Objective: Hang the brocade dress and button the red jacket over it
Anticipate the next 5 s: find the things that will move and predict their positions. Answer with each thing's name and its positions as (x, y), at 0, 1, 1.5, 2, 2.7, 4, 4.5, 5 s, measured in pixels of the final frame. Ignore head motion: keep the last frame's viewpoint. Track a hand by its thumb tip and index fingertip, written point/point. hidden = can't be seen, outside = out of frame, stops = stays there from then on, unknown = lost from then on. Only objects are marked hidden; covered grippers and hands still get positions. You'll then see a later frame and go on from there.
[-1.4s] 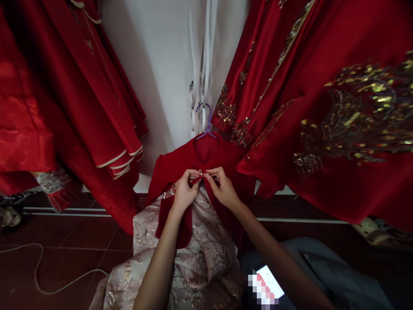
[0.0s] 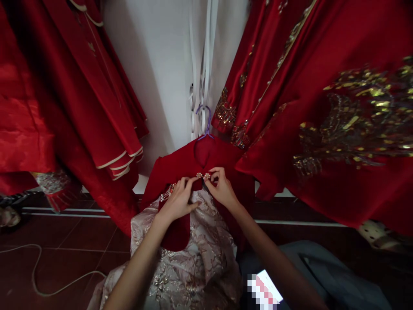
left hand: (198, 200)/(199, 180) (196, 211)/(195, 208) (209, 214)/(213, 208) (185, 196)/(178, 190) (180, 194)/(177, 188) (180, 195)/(178, 190) (189, 219)/(189, 206) (193, 214)/(193, 208)
right hand: (207, 180)/(212, 173) (223, 204)/(226, 203) (201, 199)/(207, 193) (185, 189)/(188, 186) (185, 192)/(187, 187) (190, 189)/(188, 187) (206, 220)/(205, 213) (205, 215)/(209, 214)

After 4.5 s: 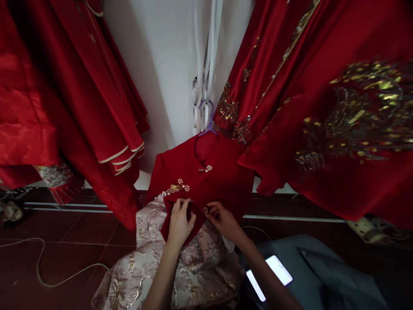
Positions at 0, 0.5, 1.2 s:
right hand: (208, 215)/(207, 207) (207, 210)/(211, 209) (204, 206)/(205, 204)

